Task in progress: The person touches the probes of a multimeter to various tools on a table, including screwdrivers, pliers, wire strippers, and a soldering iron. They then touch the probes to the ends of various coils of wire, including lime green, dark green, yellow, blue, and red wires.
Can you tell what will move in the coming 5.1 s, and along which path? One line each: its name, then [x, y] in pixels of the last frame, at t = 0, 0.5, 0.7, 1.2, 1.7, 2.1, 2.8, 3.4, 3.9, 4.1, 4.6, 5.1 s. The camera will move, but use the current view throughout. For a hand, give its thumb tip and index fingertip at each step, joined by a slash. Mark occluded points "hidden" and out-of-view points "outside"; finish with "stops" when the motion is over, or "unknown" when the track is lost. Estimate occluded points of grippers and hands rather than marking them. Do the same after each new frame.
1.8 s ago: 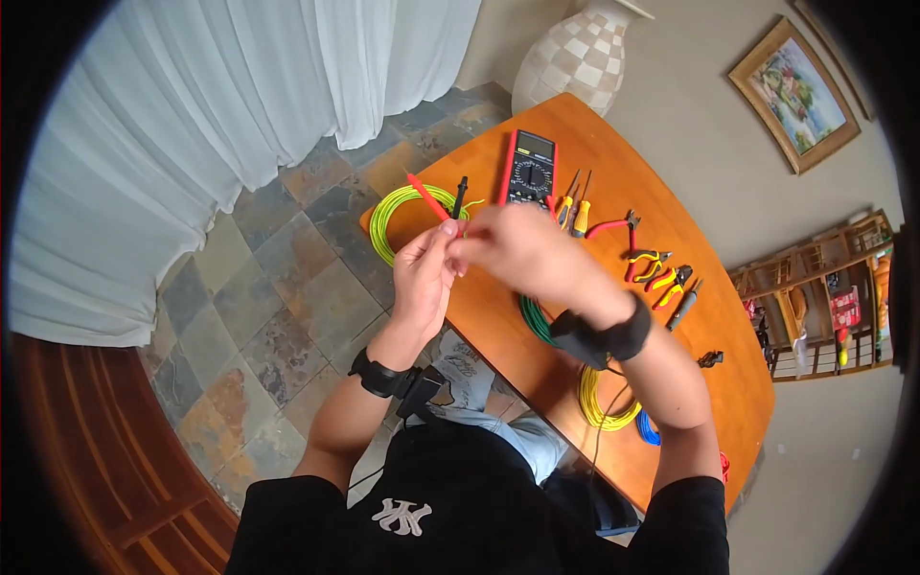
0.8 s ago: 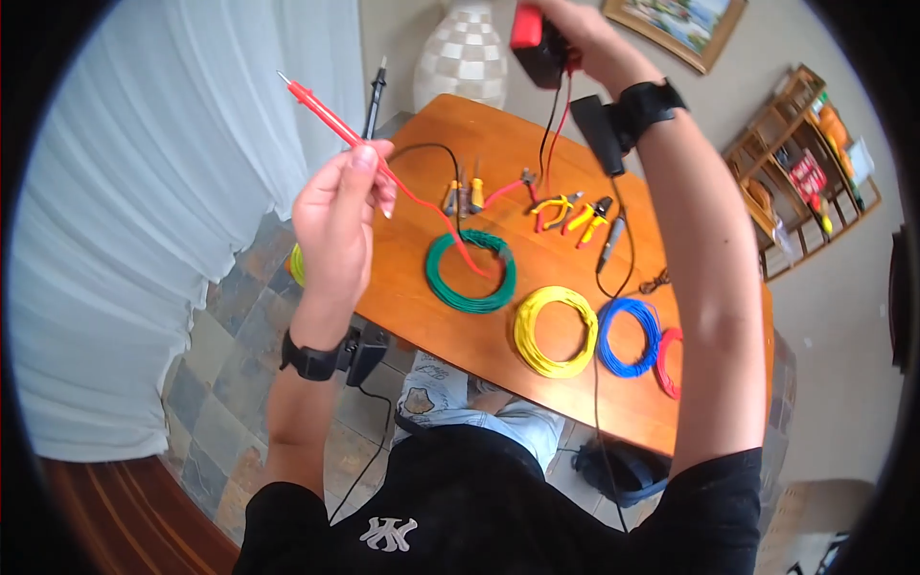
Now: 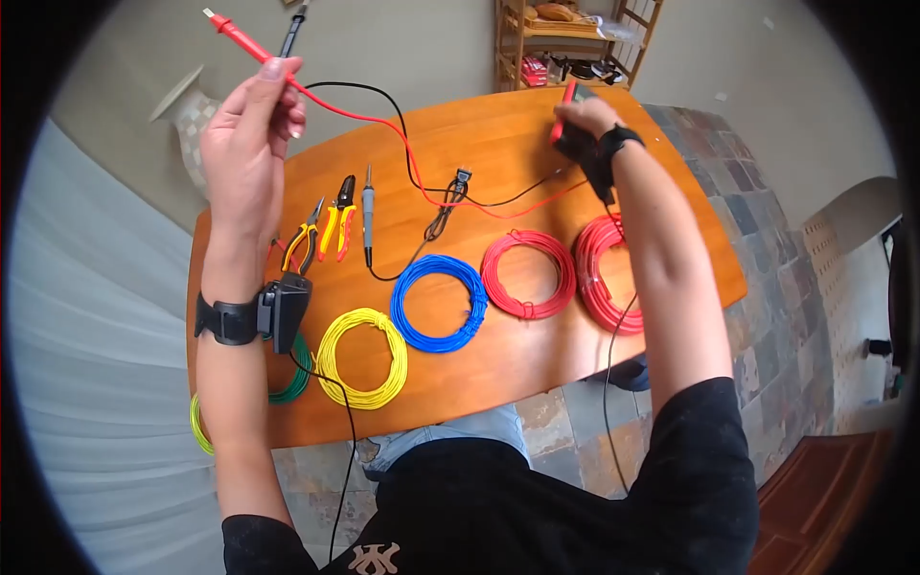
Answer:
red and black digital multimeter: [574, 122] [566, 147] [566, 147] [566, 147] [566, 147] [566, 147] [566, 147] [566, 147] [566, 147] [560, 154] [531, 54] [151, 153]
red test probe: [250, 46] [438, 26] [614, 78] [648, 340] [593, 343] [593, 337] [596, 332] [662, 277] [519, 93] [462, 116] [257, 159] hidden
black test probe: [290, 37] [454, 20] [594, 88] [629, 159] [642, 221] [638, 219] [642, 216] [653, 232] [536, 100] [477, 115] [270, 185] hidden
left hand: [266, 73]/[296, 67] [456, 56]/[462, 69] [597, 122]/[591, 128] [614, 185]/[619, 185] [626, 215]/[633, 210] [620, 213]/[627, 208] [622, 212]/[631, 207] [617, 242]/[633, 247] [527, 150]/[535, 161] [472, 165]/[489, 180] [280, 217]/[317, 222] [60, 419]/[63, 405]
right hand: [557, 109]/[576, 117] [550, 71]/[555, 85] [631, 88]/[611, 98] [662, 321]/[645, 315] [591, 346]/[580, 344] [593, 338]/[580, 337] [599, 326]/[586, 327] [649, 280]/[639, 290] [616, 86]/[633, 104] [547, 135]/[572, 135] [485, 17]/[502, 27] [120, 170]/[134, 148]

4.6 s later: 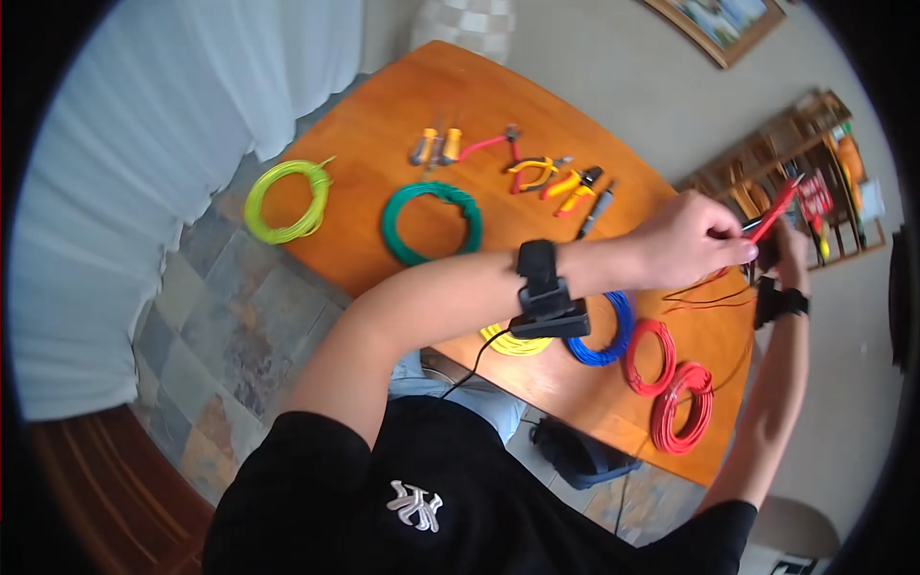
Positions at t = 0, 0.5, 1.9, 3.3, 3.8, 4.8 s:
red and black digital multimeter: [766, 250] outside hidden [385, 104] stops
red test probe: [770, 216] hidden [310, 21] [331, 200] [332, 200] [346, 196]
black test probe: [752, 224] hidden [292, 70] [299, 165] stops
left hand: [750, 251]/[732, 261] outside [270, 139]/[300, 128] [293, 171]/[295, 163] stops
right hand: [773, 208]/[769, 218] outside [311, 52]/[303, 77] [338, 222]/[343, 205] [340, 224]/[343, 206] unknown

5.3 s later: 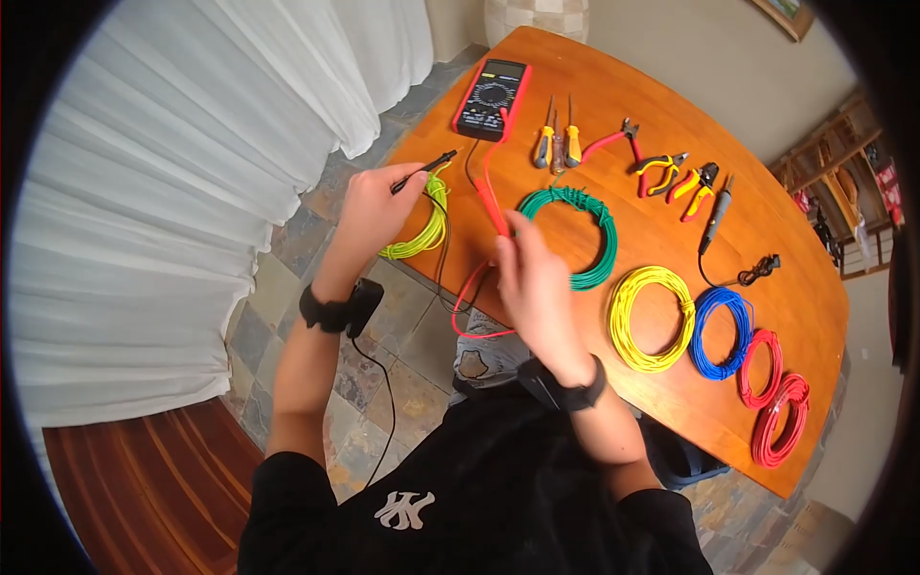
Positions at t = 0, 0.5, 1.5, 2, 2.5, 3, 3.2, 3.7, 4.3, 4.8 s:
red test probe: [493, 211] [607, 219] [600, 211] [609, 212] [715, 351] [701, 338] [696, 335] [694, 339] [696, 335] [691, 330]
black test probe: [425, 170] [544, 180] [545, 180] [546, 180] [604, 318] [612, 303] [614, 315] [624, 333] [619, 295] [619, 289]
left hand: [424, 175]/[419, 166] [542, 189]/[536, 174] [540, 186]/[534, 174] [541, 187]/[534, 174] [588, 324]/[597, 306] [603, 321]/[602, 301] [606, 331]/[603, 309] [622, 345]/[617, 321] [612, 304]/[610, 289] [608, 296]/[608, 282]
right hand: [508, 245]/[515, 217] [613, 238]/[619, 224] [608, 233]/[611, 222] [613, 242]/[619, 224] [700, 376]/[716, 357] [691, 370]/[703, 349] stops

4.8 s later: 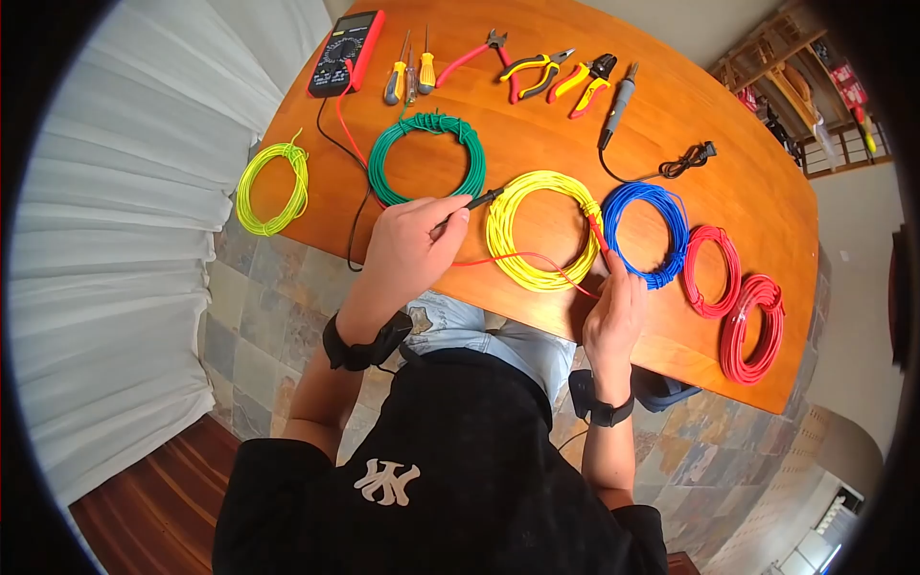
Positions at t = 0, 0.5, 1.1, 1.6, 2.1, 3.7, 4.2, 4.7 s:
red test probe: [598, 236] [595, 237] [595, 235] [594, 237] [595, 236] [673, 287] stops
black test probe: [476, 204] [475, 202] [472, 201] [474, 201] [476, 203] [653, 273] stops
left hand: [461, 216]/[462, 200] [464, 212]/[464, 197] [461, 213]/[462, 195] [460, 214]/[462, 196] [461, 216]/[464, 197] [640, 285]/[638, 269] stops
right hand: [612, 286]/[613, 252] [610, 293]/[610, 251] [609, 292]/[611, 251] [608, 291]/[610, 251] [608, 291]/[610, 252] [650, 312]/[678, 291] stops

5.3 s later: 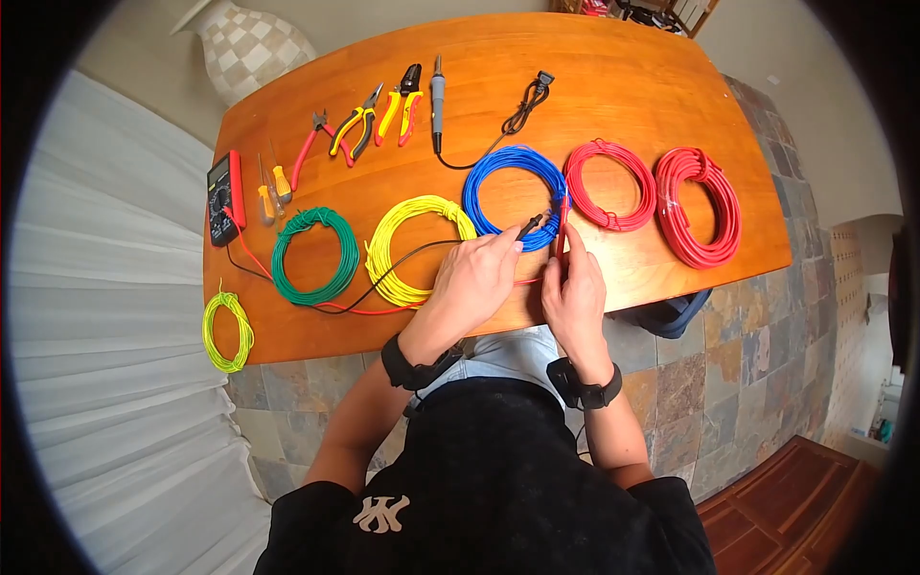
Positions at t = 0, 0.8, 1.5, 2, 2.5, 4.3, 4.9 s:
red and black digital multimeter: [224, 198] [224, 198] [224, 198] [224, 198] [224, 198] hidden [602, 50]
red test probe: [562, 226] [305, 195] hidden [577, 135] outside hidden hidden
black test probe: [528, 227] [58, 286] [120, 172] [264, 50] [42, 339] hidden [359, 25]
left hand: [517, 246]/[513, 231] [57, 299]/[64, 288] unknown
right hand: [558, 262]/[570, 227] [360, 248]/[339, 237] outside [561, 191]/[553, 166] [293, 66]/[279, 70] unknown

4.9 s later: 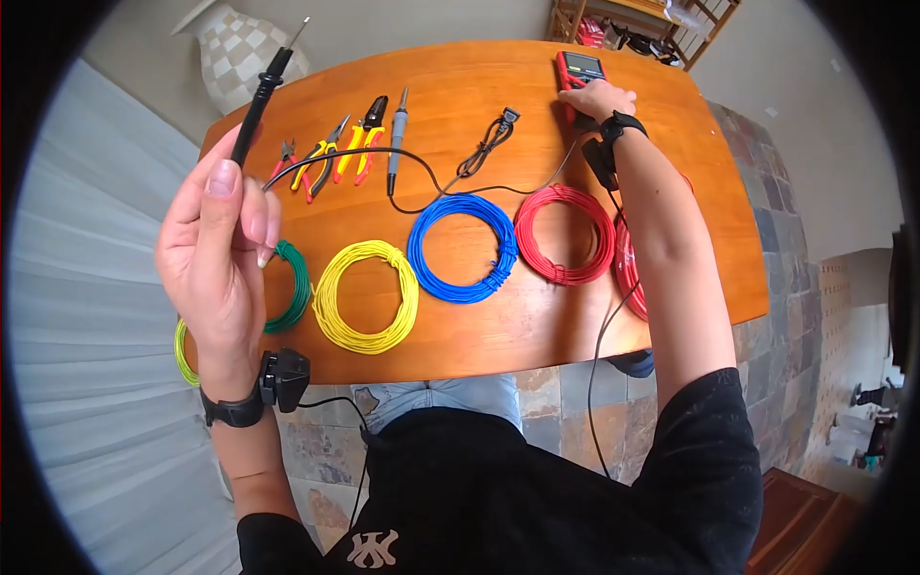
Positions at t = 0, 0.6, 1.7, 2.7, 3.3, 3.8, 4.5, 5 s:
red test probe: hidden [702, 261] [590, 306] [590, 306] [590, 306] [590, 306] [590, 305] [750, 278]
black test probe: [257, 108] [514, 98] [555, 193] [554, 193] [554, 191] [553, 192] [554, 191] [622, 213]
left hand: [219, 168]/[248, 123] [479, 113]/[488, 100] [541, 199]/[542, 188] [538, 199]/[540, 186] [536, 197]/[539, 184] [537, 198]/[540, 185] [539, 199]/[542, 186] [598, 224]/[606, 210]
right hand: [564, 97]/[590, 98] [716, 276]/[714, 256] [598, 324]/[607, 310] [600, 324]/[607, 310] [600, 323]/[607, 310] [599, 323]/[608, 310] [600, 322]/[608, 309] [735, 303]/[732, 300]

